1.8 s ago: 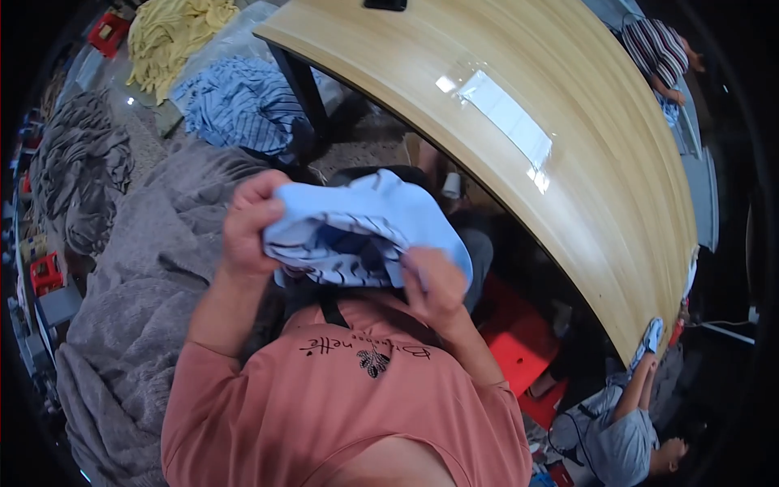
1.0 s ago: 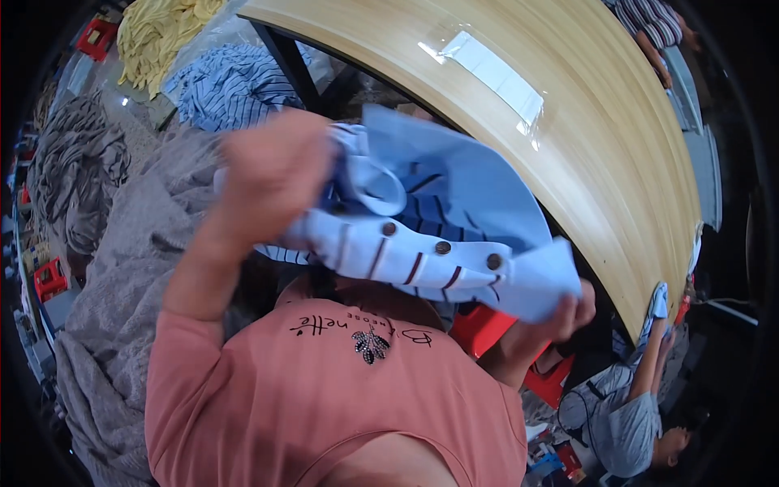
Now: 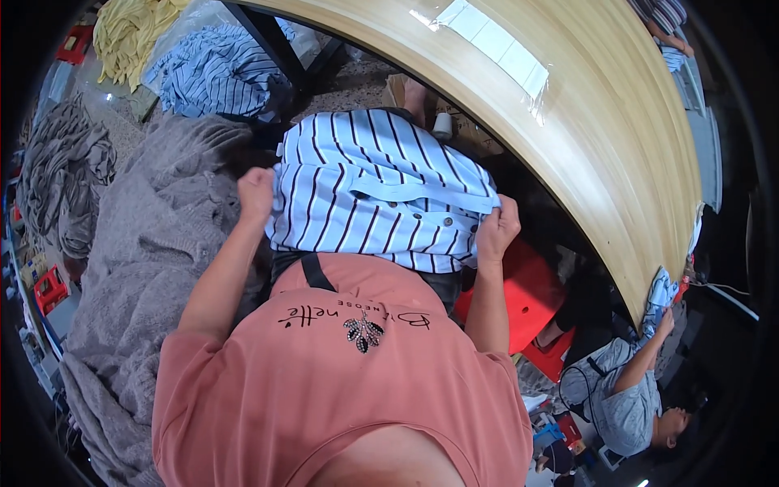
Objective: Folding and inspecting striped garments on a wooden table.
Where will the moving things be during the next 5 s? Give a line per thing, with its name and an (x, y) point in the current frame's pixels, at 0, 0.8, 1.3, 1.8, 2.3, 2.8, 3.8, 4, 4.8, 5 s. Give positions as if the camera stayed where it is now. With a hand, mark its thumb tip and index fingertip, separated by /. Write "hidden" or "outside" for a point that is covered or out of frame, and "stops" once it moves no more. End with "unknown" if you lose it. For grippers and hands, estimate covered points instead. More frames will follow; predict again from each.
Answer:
light blue striped button shirt: (377, 192) (389, 177) (389, 176) (388, 180) (390, 180) (388, 177) stops
left hand: (266, 168)/(269, 176) (355, 179)/(357, 172) (345, 186)/(354, 177) (355, 195)/(354, 194) (354, 186)/(356, 181) (347, 176)/(349, 174) (354, 195)/(350, 201) (354, 198)/(349, 205) (345, 197)/(343, 195) (344, 200)/(344, 200)
right hand: (496, 206)/(495, 196) (363, 207)/(370, 194) (371, 211)/(370, 203) (353, 224)/(358, 217) (358, 224)/(361, 220) (357, 218)/(356, 211) (362, 230)/(357, 217) (363, 230)/(357, 216) (366, 215)/(358, 204) (364, 220)/(354, 209)

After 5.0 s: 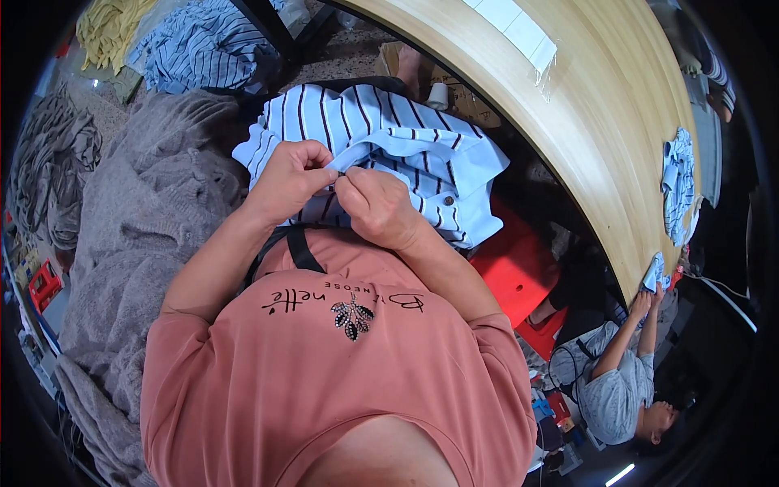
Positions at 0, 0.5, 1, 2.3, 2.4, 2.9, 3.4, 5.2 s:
left hand: (333, 175)/(332, 174) (326, 177)/(328, 176) (330, 172)/(333, 170) (356, 168)/(358, 171) (350, 174)/(351, 176) (341, 154)/(344, 157) (354, 166)/(353, 164) (352, 180)/(353, 179)
right hand: (354, 195)/(343, 184) (349, 188)/(340, 180) (355, 176)/(347, 164) (383, 191)/(378, 179) (381, 194)/(374, 185) (371, 204)/(363, 196) (369, 210)/(362, 202) (365, 193)/(368, 183)

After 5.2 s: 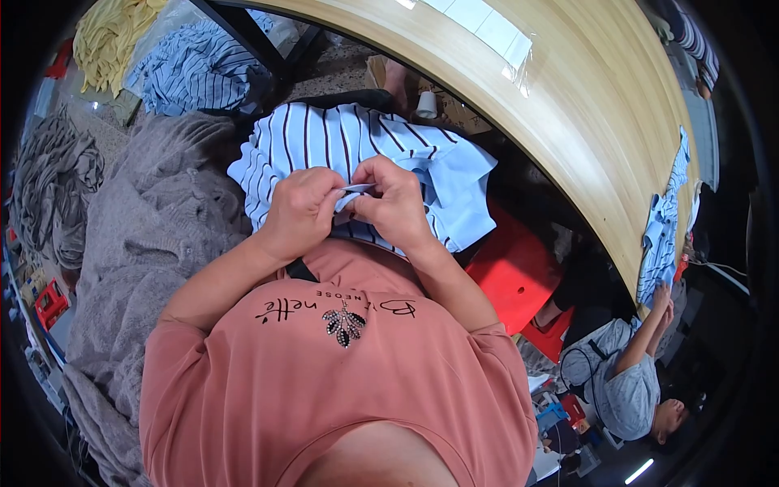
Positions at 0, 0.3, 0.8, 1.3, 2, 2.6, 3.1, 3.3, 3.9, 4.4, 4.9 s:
light blue striped button shirt: (363, 151) (363, 149) (366, 164) (382, 165) (390, 164) (383, 159) (374, 163) (373, 162) (371, 163) (374, 157) (367, 164)
left hand: (336, 190)/(337, 188) (327, 192)/(332, 188) (321, 194)/(326, 188) (364, 182)/(366, 173) (386, 188)/(381, 193) (378, 192)/(372, 194) (365, 194)/(362, 197) (359, 200)/(357, 199) (353, 197)/(360, 194) (348, 188)/(356, 184) (353, 210)/(361, 202)
right hand: (351, 202)/(353, 192) (350, 186)/(349, 176) (392, 188)/(410, 175) (388, 212)/(386, 191) (388, 233)/(381, 220) (391, 212)/(388, 202) (372, 207)/(385, 196) (369, 211)/(375, 200) (374, 203)/(375, 200) (374, 191)/(367, 178) (377, 214)/(369, 206)

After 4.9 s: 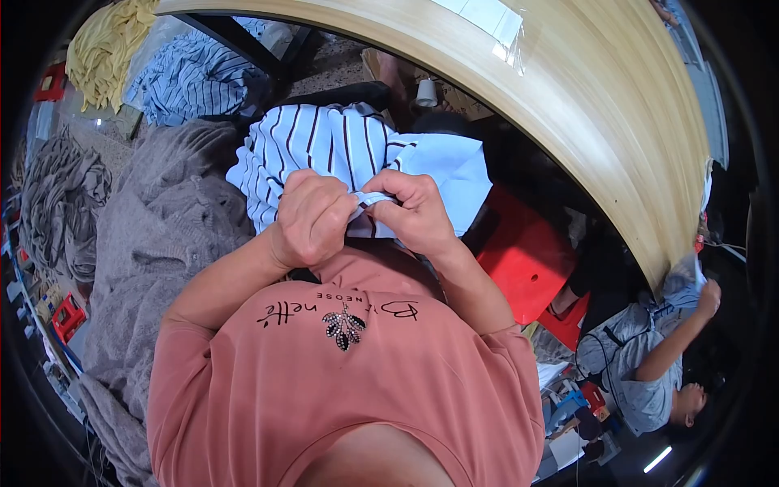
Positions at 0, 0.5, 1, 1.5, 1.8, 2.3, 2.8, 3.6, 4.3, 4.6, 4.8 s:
light blue striped button shirt: (358, 158) (354, 160) (355, 158) (353, 146) (327, 155) (315, 152) (311, 155) (313, 157) (312, 162) (320, 164) (334, 157)
left hand: (346, 207)/(352, 198) (342, 199)/(346, 195) (339, 195)/(340, 192) (369, 182)/(378, 171) (382, 170)/(383, 169) (378, 181)/(375, 176) (401, 174)/(398, 169) (395, 182)/(390, 188) (390, 195)/(386, 196) (384, 205)/(386, 204) (369, 199)/(372, 200)
right hand: (372, 208)/(363, 201) (369, 203)/(363, 193) (367, 198)/(360, 184) (410, 192)/(405, 173) (409, 203)/(417, 177) (387, 213)/(384, 200) (409, 200)/(400, 192) (399, 204)/(390, 197) (397, 212)/(388, 207) (397, 228)/(386, 218) (383, 217)/(374, 208)

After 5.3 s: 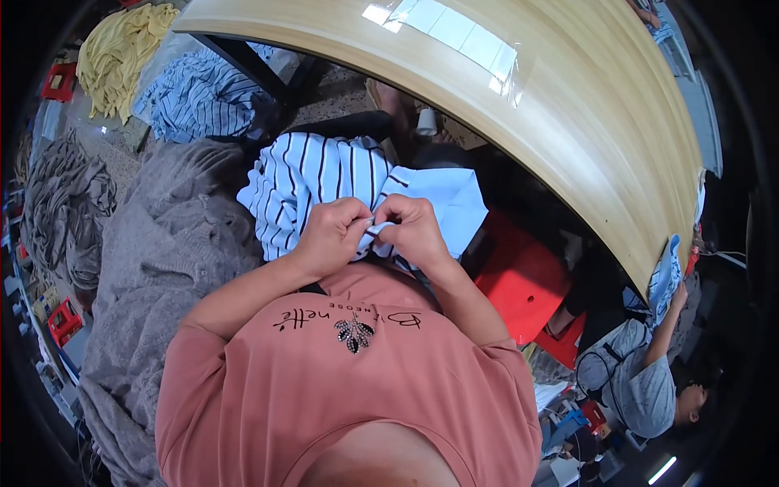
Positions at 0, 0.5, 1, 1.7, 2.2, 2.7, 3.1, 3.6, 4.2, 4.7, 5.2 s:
light blue striped button shirt: (359, 189) (358, 183) (354, 184) (353, 187) (352, 190) (359, 186) (373, 183) (388, 187) (383, 191) (379, 189) (372, 185)
left hand: (367, 221)/(365, 221) (360, 207)/(358, 210) (361, 212)/(357, 212) (357, 219)/(358, 218) (332, 214)/(332, 214) (391, 206)/(398, 197) (422, 189)/(419, 191) (436, 181)/(441, 186) (428, 203)/(432, 205) (429, 206)/(421, 211) (426, 214)/(415, 216)
right hand: (382, 236)/(376, 223) (376, 224)/(371, 210) (379, 224)/(371, 213) (385, 222)/(373, 207) (391, 220)/(382, 193) (417, 235)/(418, 221) (432, 233)/(431, 210) (406, 248)/(403, 216) (437, 232)/(445, 220) (439, 237)/(439, 221) (439, 235)/(438, 219)

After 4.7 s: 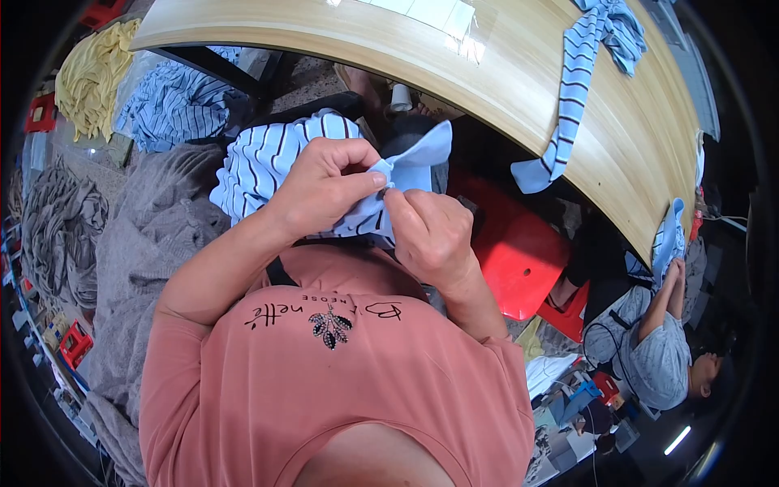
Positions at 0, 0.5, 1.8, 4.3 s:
light blue striped button shirt: (326, 170) (320, 167) (306, 170) hidden
light blue striped button shirt: (596, 51) (596, 51) (596, 51) (546, 101)
left hand: (382, 181)/(375, 188) (381, 190)/(370, 194) (354, 203)/(353, 203) (374, 214)/(384, 203)
right hand: (401, 214)/(395, 197) (401, 212)/(395, 195) (376, 208)/(374, 197) (512, 173)/(535, 165)

